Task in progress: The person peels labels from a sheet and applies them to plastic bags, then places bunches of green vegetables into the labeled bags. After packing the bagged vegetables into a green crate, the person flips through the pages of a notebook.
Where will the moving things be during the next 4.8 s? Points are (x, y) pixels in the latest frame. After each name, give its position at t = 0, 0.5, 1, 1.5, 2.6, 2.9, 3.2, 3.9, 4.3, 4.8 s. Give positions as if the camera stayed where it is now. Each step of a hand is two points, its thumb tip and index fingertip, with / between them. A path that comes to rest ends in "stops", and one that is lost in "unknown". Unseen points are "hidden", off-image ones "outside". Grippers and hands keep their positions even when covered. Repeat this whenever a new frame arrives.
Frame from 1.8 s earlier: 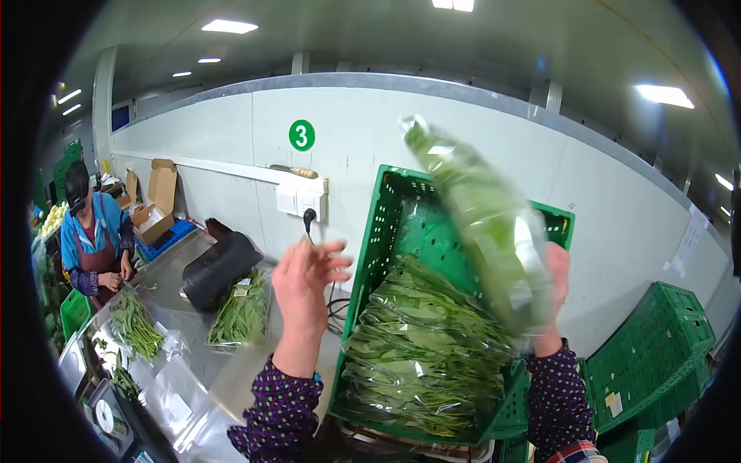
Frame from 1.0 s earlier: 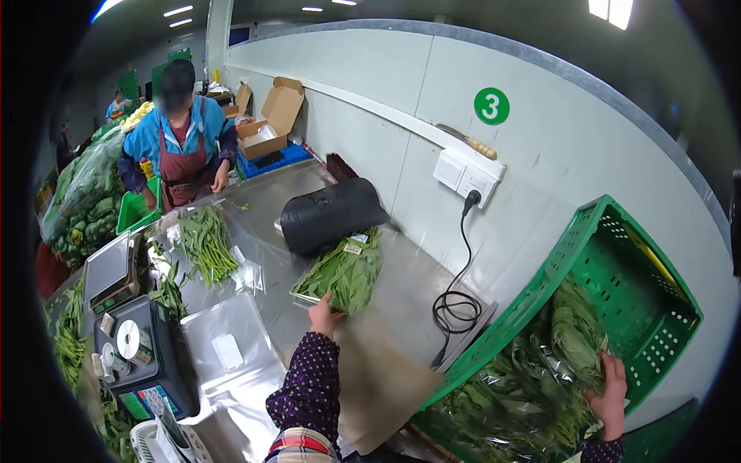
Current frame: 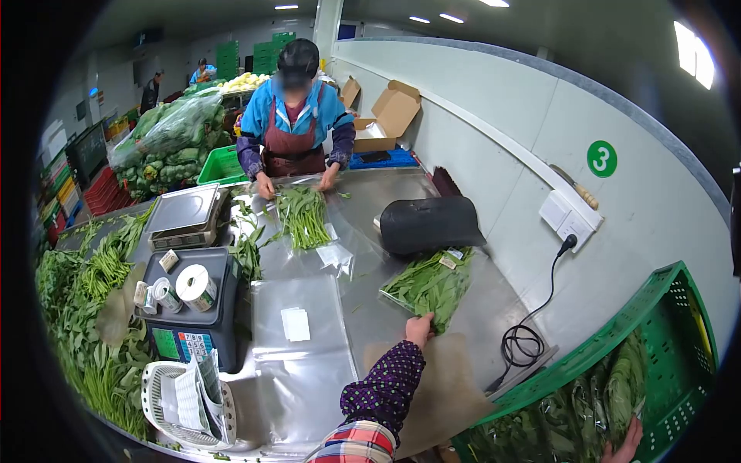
bag of leafy greens: (431, 285) (431, 285) (430, 285) (430, 286) (430, 286) (435, 278) (447, 264) outside hidden hidden
left hand: (431, 312)/(430, 319) (432, 312)/(431, 319) (432, 313)/(430, 320) (432, 312)/(430, 321) (432, 311)/(431, 319) (443, 288)/(444, 297) (485, 245)/(487, 254) unknown
right hand: (609, 444)/(635, 417) (608, 442)/(635, 418) (608, 440)/(634, 418) (607, 439)/(634, 418) (609, 439)/(633, 419) (609, 439)/(633, 419) (608, 440)/(635, 420) outside/(598, 432) (493, 457)/(529, 421) outside/(580, 448)

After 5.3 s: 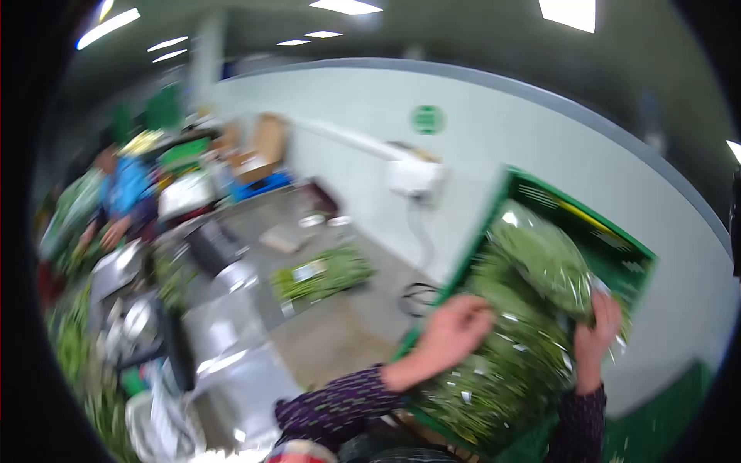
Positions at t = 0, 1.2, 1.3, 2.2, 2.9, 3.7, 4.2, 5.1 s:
bag of leafy greens: (550, 264) (540, 288) stops
handwritten notebook: (284, 240) (284, 240) (284, 240) (280, 233) (274, 391) (259, 401) (251, 389) (256, 387)
left hand: (488, 316)/(486, 307) (277, 364)/(274, 363) (266, 355)/(261, 352) (276, 351)/(261, 341) (261, 389)/(286, 389) (229, 403)/(249, 405) (219, 394)/(229, 388) (219, 357)/(235, 365)
right hand: (589, 319)/(592, 293) (250, 333)/(232, 333) (241, 305)/(223, 303) (285, 239)/(291, 231) (269, 359)/(266, 367) (271, 393)/(269, 387) (270, 382)/(268, 375) (273, 365)/(273, 366)

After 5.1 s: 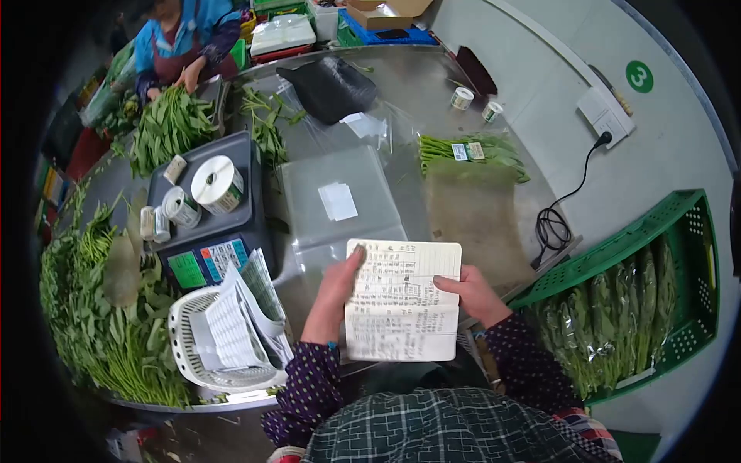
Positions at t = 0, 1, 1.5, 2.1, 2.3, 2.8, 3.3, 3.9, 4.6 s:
handwritten notebook: (403, 300) (388, 285) (392, 290) (392, 286) (391, 285) (388, 281) (383, 279) (385, 280) (389, 276)
left hand: (360, 252)/(370, 261) (351, 296)/(352, 285) stops
right hand: (440, 277)/(429, 272) (426, 308)/(428, 281) stops

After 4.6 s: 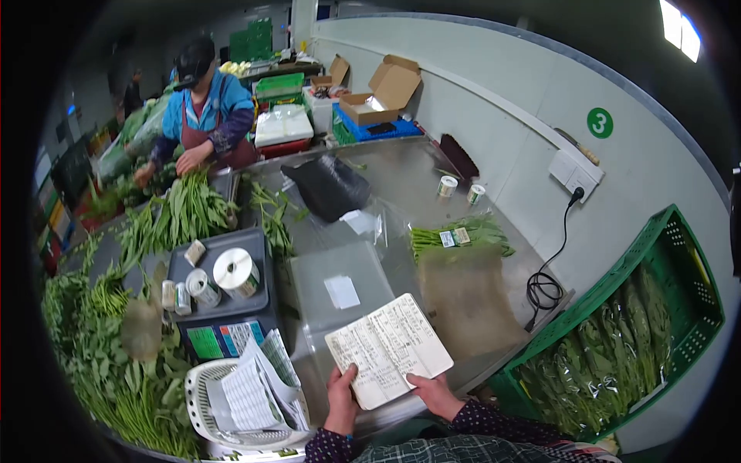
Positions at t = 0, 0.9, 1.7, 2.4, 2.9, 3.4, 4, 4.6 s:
bag of leafy greens: (461, 238) (461, 238) (461, 238) (461, 238) (461, 238) (461, 238) (470, 240) (485, 193)
handwritten notebook: (389, 351) (403, 346) (447, 223) (438, 195) (486, 241) (540, 270) stops
left hand: (354, 368)/(353, 356) (386, 369)/(380, 360) (398, 352)/(401, 354) (400, 344)/(406, 347) (411, 352)/(415, 354) (427, 346)/(425, 347) (446, 246)/(430, 230) (457, 220)/(454, 203)
right hand: (409, 377)/(410, 358) (425, 366)/(422, 355) (458, 235)/(460, 227) (442, 209)/(444, 203) (492, 254)/(492, 250) (478, 302)/(481, 300) (459, 359)/(468, 345) (493, 339)/(501, 320)

